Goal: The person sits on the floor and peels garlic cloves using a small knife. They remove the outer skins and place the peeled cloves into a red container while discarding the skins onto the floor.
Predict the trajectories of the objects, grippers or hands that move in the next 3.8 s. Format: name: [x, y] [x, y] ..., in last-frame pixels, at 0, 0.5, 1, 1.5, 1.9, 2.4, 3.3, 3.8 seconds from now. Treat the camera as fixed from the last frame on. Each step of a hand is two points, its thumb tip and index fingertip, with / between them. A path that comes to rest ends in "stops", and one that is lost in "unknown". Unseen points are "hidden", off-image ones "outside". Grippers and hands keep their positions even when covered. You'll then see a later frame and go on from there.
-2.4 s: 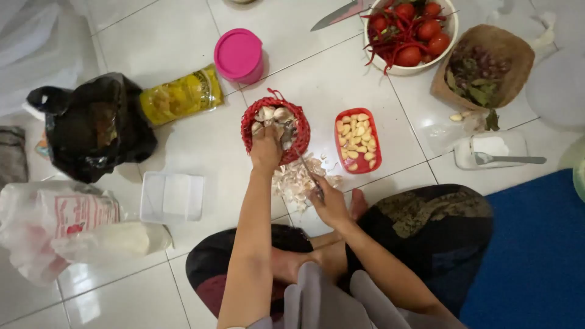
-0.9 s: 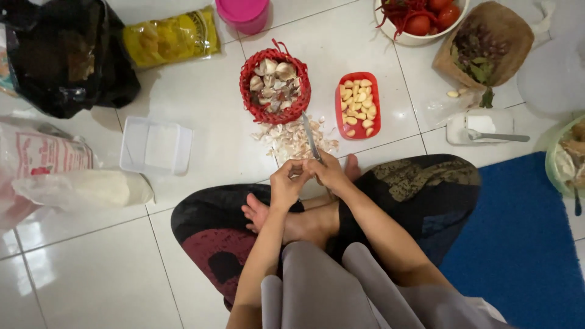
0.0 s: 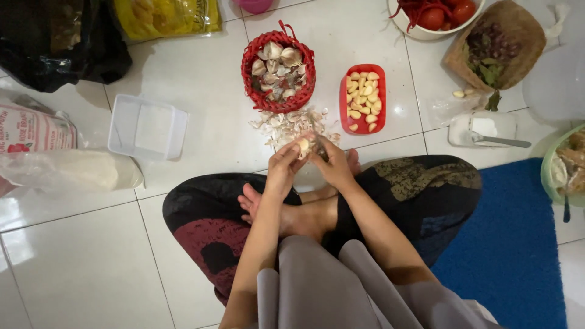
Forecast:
small knife: [319, 148] [316, 135] [299, 145] [304, 144] [308, 135] [335, 132] [309, 143] [292, 150]
garlic clove: [303, 145] [305, 142] [298, 141] [307, 145] [308, 149] [286, 145] [297, 144] [295, 144]
left hand: [299, 145]/[301, 138] [306, 150]/[301, 138] [297, 149]/[293, 142] [311, 154]/[302, 148] [317, 155]/[309, 146] [282, 146]/[292, 139] [296, 144]/[294, 134] [297, 147]/[295, 146]
right hand: [309, 150]/[310, 137] [309, 147]/[310, 144] [309, 151]/[301, 133] [310, 152]/[304, 132] [317, 143]/[312, 141] [341, 131]/[332, 137] [311, 149]/[307, 134] [301, 157]/[298, 137]

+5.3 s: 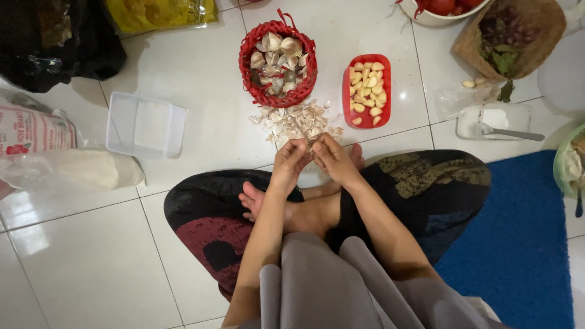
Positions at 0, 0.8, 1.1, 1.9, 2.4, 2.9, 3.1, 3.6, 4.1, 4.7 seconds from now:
small knife: hidden [303, 130] [327, 146] [300, 130] [296, 139] [302, 132] [302, 131] [320, 127] [295, 139] [295, 137]
garlic clove: [309, 146] [294, 138] stops
left hand: [304, 145]/[306, 142] [298, 142]/[291, 124] [300, 143]/[292, 126] [300, 142]/[293, 130] [295, 139]/[293, 128] [290, 137]/[293, 129] [290, 138]/[293, 126] [296, 141]/[287, 128] [298, 142]/[292, 129] [298, 144]/[291, 133]
right hand: [315, 142]/[314, 151] [314, 146]/[308, 135] [316, 140]/[315, 137] [310, 142]/[303, 128] [304, 149]/[301, 131] [312, 144]/[303, 133] [313, 143]/[304, 132] [323, 133]/[316, 122] [301, 148]/[294, 128] [303, 147]/[295, 127]

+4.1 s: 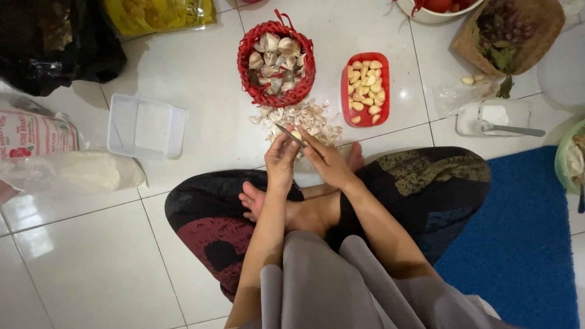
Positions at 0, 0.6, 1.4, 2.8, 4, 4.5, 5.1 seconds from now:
left hand: [297, 140]/[291, 128] [297, 142]/[290, 132] [296, 142]/[289, 134] [296, 142]/[288, 131] [292, 144]/[279, 131] stops

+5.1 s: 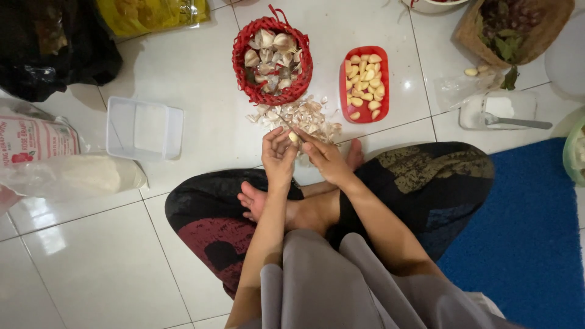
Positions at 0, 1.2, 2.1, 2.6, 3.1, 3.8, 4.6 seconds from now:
small knife: [292, 131] [308, 129] [298, 130] [308, 131] [303, 132] [312, 143] [361, 109]
garlic clove: [292, 136] [294, 136] [291, 133] [281, 133] [289, 136] [279, 132] [349, 111]
left hand: [295, 144]/[279, 129] [297, 140]/[290, 130] [290, 138]/[286, 124] [277, 137]/[274, 130] [293, 140]/[287, 131] [273, 135]/[278, 128] [287, 139]/[282, 127]
right hand: [305, 143]/[296, 130] [312, 138]/[307, 128] [307, 139]/[300, 128] [305, 138]/[307, 125] [306, 140]/[301, 122] [299, 140]/[304, 128] [338, 112]/[344, 112]

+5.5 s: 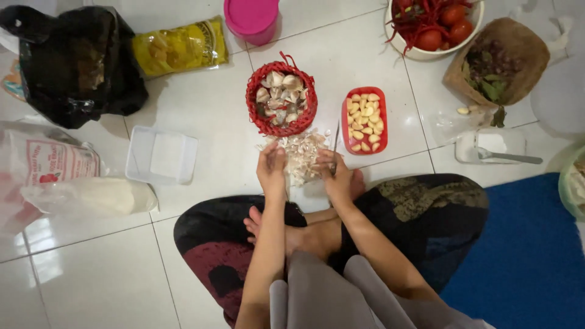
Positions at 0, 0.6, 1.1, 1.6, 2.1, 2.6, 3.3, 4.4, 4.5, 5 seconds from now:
small knife: [335, 152] [322, 158] [318, 157] [319, 182] [300, 173] [294, 172] [289, 171] [299, 163] [305, 158] [295, 170]
garlic clove: hidden hidden [277, 141] [304, 174] [298, 173] [299, 170] [299, 169] [303, 173] [304, 171] [300, 167]
left hand: [281, 149]/[274, 143] [273, 109]/[276, 104] [275, 142]/[275, 135] [303, 171]/[302, 164] [300, 174]/[295, 165] [301, 174]/[299, 166] [300, 173]/[298, 164] [307, 174]/[303, 170] [307, 173]/[304, 166] [301, 170]/[302, 163]
right hand: [323, 163]/[323, 150] [312, 165]/[310, 157] [308, 164]/[312, 153] [302, 179]/[306, 168] [306, 183]/[301, 167] [302, 183]/[294, 167] [301, 181]/[295, 165] [307, 176]/[308, 173] [314, 166]/[310, 173] [303, 180]/[303, 173]

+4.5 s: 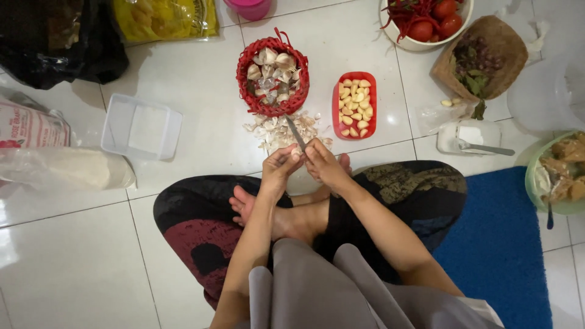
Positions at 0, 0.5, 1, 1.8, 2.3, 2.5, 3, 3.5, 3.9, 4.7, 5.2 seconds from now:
small knife: [299, 139] [289, 149] [292, 144] [286, 146] [309, 144] [309, 145] [305, 147] [306, 145] [314, 146] [312, 146] [317, 140]
garlic clove: [296, 153] [293, 148] [290, 150] [286, 149] [302, 149] [300, 148] [297, 149] [296, 149] [295, 149] [289, 145] [284, 146]
left hand: [299, 155]/[297, 147] [293, 151]/[295, 144] [293, 148]/[288, 140] [279, 144]/[285, 133] [297, 150]/[300, 138] [298, 150]/[300, 139] [297, 150]/[297, 141] [299, 150]/[298, 141] [294, 151]/[293, 146] [285, 147]/[286, 138] [278, 148]/[286, 136]
right hand: [307, 147]/[303, 154] [298, 159]/[297, 152] [305, 156]/[299, 142] [299, 158]/[292, 139] [299, 157]/[308, 145] [300, 155]/[309, 145] [298, 153]/[304, 143] [297, 154]/[305, 149] [299, 151]/[305, 148] [304, 150]/[304, 151] [309, 146]/[310, 144]

